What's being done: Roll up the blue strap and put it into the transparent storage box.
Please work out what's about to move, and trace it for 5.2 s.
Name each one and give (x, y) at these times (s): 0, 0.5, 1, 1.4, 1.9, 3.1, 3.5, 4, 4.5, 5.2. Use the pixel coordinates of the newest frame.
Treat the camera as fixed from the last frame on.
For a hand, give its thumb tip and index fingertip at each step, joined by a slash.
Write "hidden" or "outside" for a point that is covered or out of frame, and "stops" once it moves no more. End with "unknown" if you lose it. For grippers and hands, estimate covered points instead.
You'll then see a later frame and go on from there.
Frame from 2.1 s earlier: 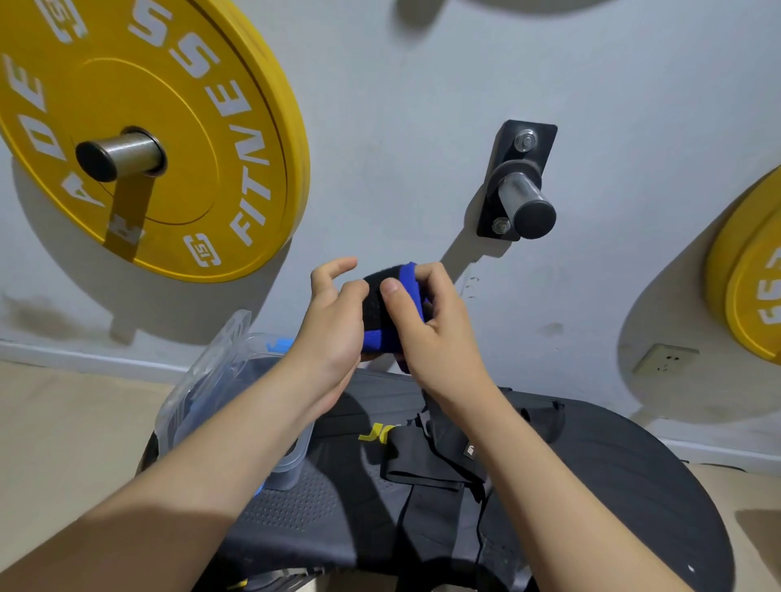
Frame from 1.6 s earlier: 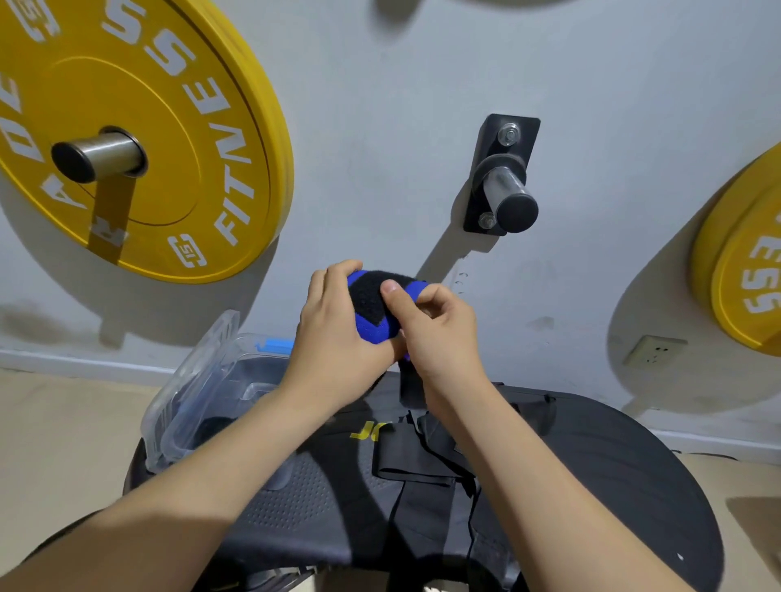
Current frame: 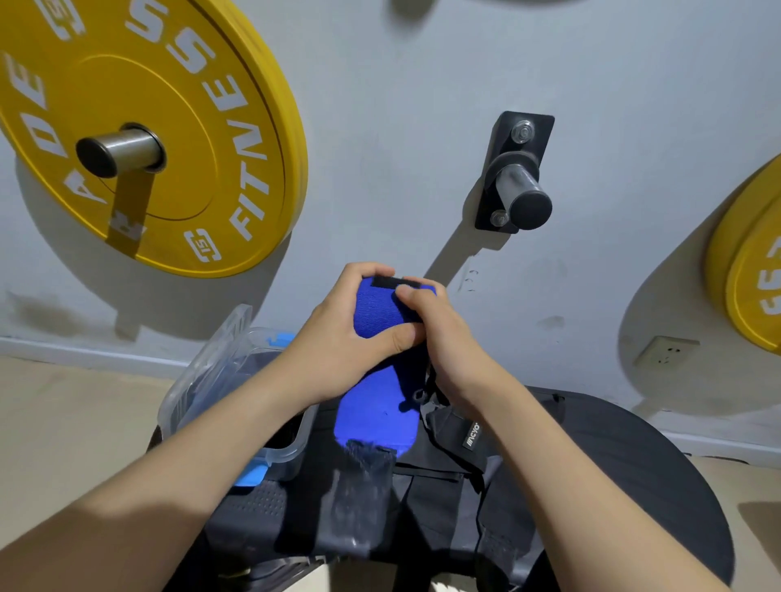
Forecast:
blue wrist strap: (388, 327) (372, 317) (398, 324) (383, 326) (385, 325) (327, 315) (265, 314) (240, 356) (235, 386) (249, 382)
left hand: (421, 326)/(393, 272) (383, 305)/(386, 273) (389, 273)/(419, 301) (396, 304)/(401, 306) (399, 315)/(385, 308) (324, 291)/(338, 270) (266, 305)/(270, 292) (249, 454)/(238, 442) (240, 466)/(250, 434) (248, 422)/(248, 411)
right hand: (400, 295)/(390, 289) (404, 355)/(403, 269) (406, 304)/(399, 293) (389, 303)/(395, 308) (405, 290)/(417, 313) (337, 299)/(330, 297) (270, 340)/(289, 285) (260, 377)/(250, 333) (255, 393)/(249, 366) (311, 381)/(302, 371)

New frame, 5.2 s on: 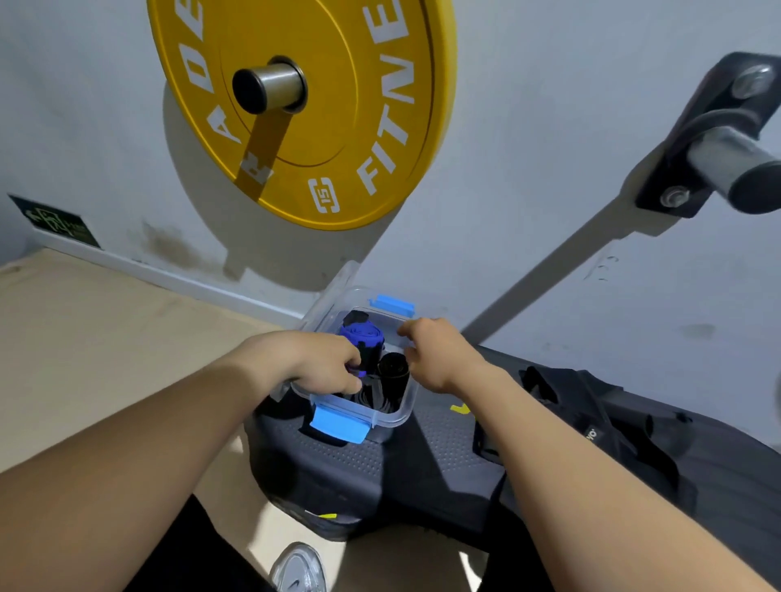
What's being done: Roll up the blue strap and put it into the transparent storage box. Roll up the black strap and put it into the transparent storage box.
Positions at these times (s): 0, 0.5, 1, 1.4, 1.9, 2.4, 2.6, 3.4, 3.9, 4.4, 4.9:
blue wrist strap: (361, 342) (345, 334) (341, 338) (348, 343) (359, 333) (370, 351) stops
black wrist strap with white logo: (580, 433) (580, 433) (580, 433) (580, 433) (580, 433) (598, 456) (611, 457) (620, 428) (591, 343) (501, 392) (492, 422)
black harness with buckles: (625, 446) (625, 446) (625, 446) (625, 446) (625, 446) (625, 446) (625, 446) (625, 446) (625, 446) (613, 493) (607, 489)
left hand: (361, 382)/(356, 369) (326, 407)/(346, 394) (323, 401)/(338, 395) (330, 405)/(336, 402) (370, 396)/(351, 396) (536, 441)/(533, 436) (567, 451)/(593, 412) (606, 378)/(609, 381) (573, 300)/(570, 305) (508, 343)/(497, 350) (528, 406)/(529, 412)
right hand: (418, 350)/(407, 338) (346, 340)/(360, 331) (345, 355)/(358, 340) (345, 361)/(364, 329) (384, 347)/(379, 351) (652, 449)/(642, 467) (685, 460)/(669, 467) (618, 448)/(599, 369) (633, 367)/(590, 335) (632, 490)/(577, 461) (612, 458)/(562, 442)

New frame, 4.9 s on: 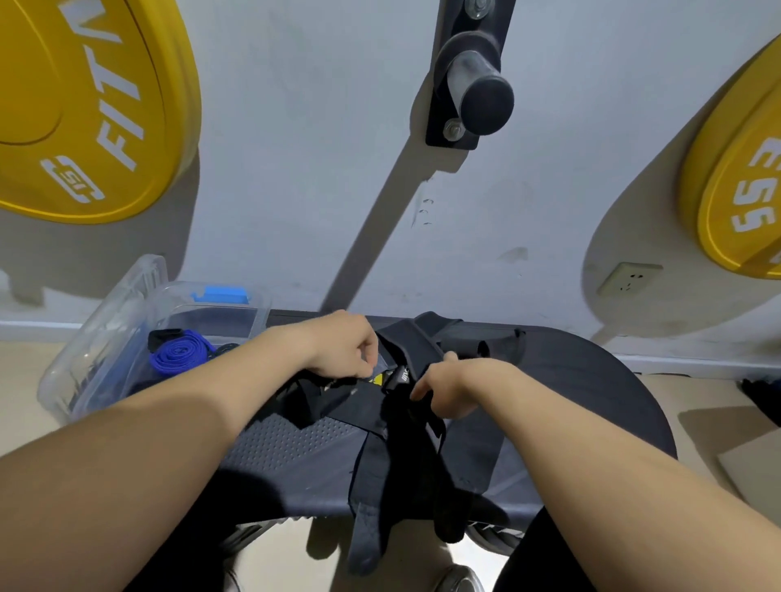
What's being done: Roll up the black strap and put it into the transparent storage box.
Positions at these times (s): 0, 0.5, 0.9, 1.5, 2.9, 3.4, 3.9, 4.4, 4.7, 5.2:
black wrist strap with white logo: (311, 397) (396, 385) (419, 396) (419, 383) (301, 304) (309, 407) (328, 410) (238, 478) (219, 469) (236, 473)
black harness with buckles: (445, 421) (463, 410) (480, 402) (495, 410) (451, 418) (480, 499) (480, 499) (389, 431) (366, 408) (372, 425)
left hand: (364, 366)/(367, 371) (398, 396)/(383, 384) (456, 426)/(428, 357) (460, 356)/(465, 351) (326, 223)/(332, 250) (371, 339)/(354, 355) (337, 371)/(330, 369) (243, 452)/(235, 433) (225, 452)/(218, 434) (250, 439)/(242, 419)
right hand: (446, 391)/(410, 388) (455, 348)/(451, 352) (506, 345)/(494, 344) (512, 363)/(494, 338) (465, 356)/(474, 363) (326, 380)/(377, 371) (411, 415)/(385, 419) (329, 401)/(328, 392) (300, 428)/(277, 402) (308, 336)/(325, 331)

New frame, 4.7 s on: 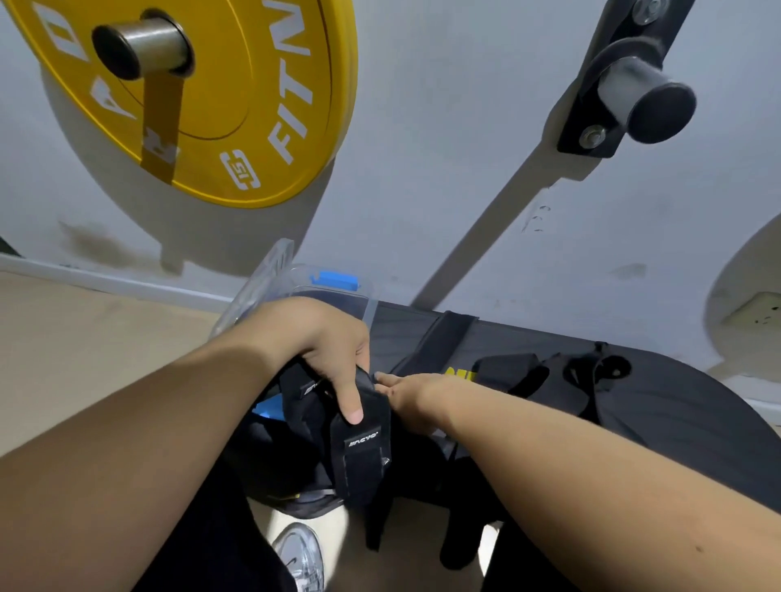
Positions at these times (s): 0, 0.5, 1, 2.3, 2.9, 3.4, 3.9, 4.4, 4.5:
black wrist strap with white logo: (348, 433) (361, 440) (423, 441) (493, 409) (491, 379) (485, 334) (448, 330) (418, 327) (421, 326)
black harness with buckles: (476, 403) (498, 418) (557, 431) (635, 481) stops
left hand: (356, 419)/(347, 402) (376, 411)/(366, 393) (462, 398)/(442, 376) (478, 332)/(505, 280) (438, 235)/(435, 244) (495, 261)/(493, 298) (411, 208)/(427, 198) (417, 227)/(425, 194) (417, 223)/(422, 194)
right hand: (400, 413)/(377, 385) (420, 327)/(438, 324) (614, 399)/(619, 401) (498, 311)/(490, 329) (512, 274)/(502, 295) (550, 235)/(510, 245) (466, 324)/(462, 356) (499, 283)/(482, 316) (499, 282)/(480, 315)

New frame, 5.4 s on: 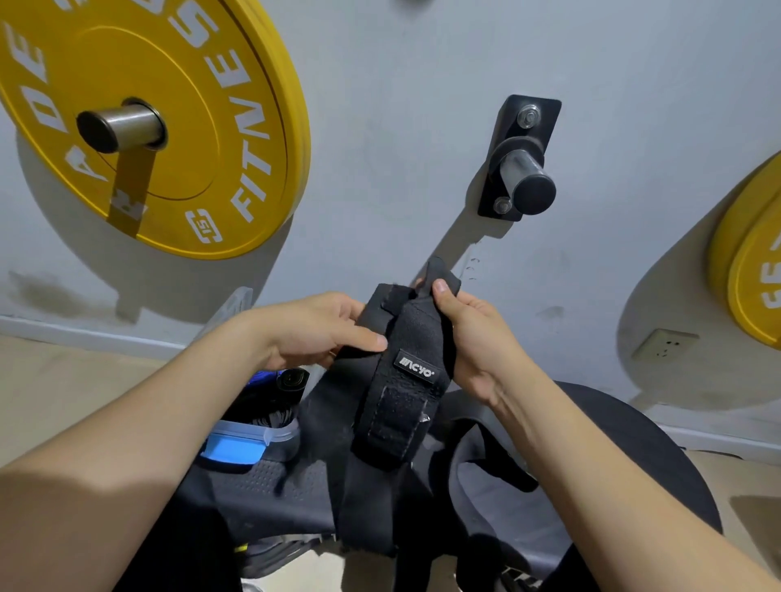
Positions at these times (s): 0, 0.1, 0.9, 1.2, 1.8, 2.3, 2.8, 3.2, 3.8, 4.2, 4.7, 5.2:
black wrist strap with white logo: (400, 378) (397, 378) (384, 395) (389, 383) (398, 379) (393, 370) (395, 381) (398, 360) (416, 372) (397, 361) (382, 314) (394, 297)
left hand: (387, 344)/(388, 345) (379, 320)/(389, 321) (369, 293)/(381, 292) (390, 315)/(407, 295) (396, 314)/(416, 298) (385, 285)/(379, 284) (376, 339)/(418, 297) (338, 317)/(351, 312) (362, 405)/(346, 407) (353, 338)/(349, 368) (374, 266)/(355, 256) (383, 279)/(387, 247)
right hand: (431, 287)/(405, 299) (429, 288)/(402, 297) (397, 306)/(390, 322) (403, 300)/(426, 327) (418, 296)/(446, 323) (392, 313)/(375, 338) (394, 303)/(382, 334) (431, 287)/(406, 297) (425, 290)/(421, 305) (406, 309)/(398, 315) (394, 278)/(405, 290) (398, 271)/(401, 246)

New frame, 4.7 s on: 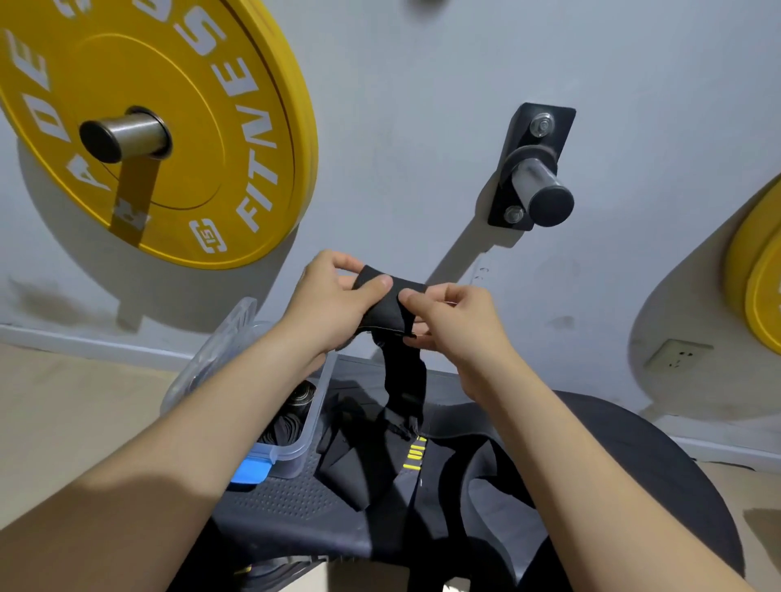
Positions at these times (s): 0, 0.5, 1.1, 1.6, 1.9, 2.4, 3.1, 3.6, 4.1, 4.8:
black wrist strap with white logo: (393, 330) (406, 312) (387, 321) (394, 318) (400, 324) (404, 330) (395, 327) (388, 332) (389, 342) (379, 347)
left hand: (385, 279)/(365, 269) (395, 294)/(399, 261) (382, 272)/(395, 256) (386, 282)/(386, 269) (397, 272)/(387, 283) (394, 282)/(382, 287) (384, 290)/(387, 268) (383, 289)/(393, 267) (391, 302)/(402, 277) (382, 288)/(393, 284)
right hand: (405, 292)/(417, 304) (410, 286)/(414, 259) (410, 274)/(406, 265) (405, 277)/(407, 277) (407, 277)/(413, 278) (411, 286)/(413, 281) (405, 280)/(403, 276) (403, 280)/(404, 277) (409, 278)/(404, 284) (396, 304)/(398, 283)

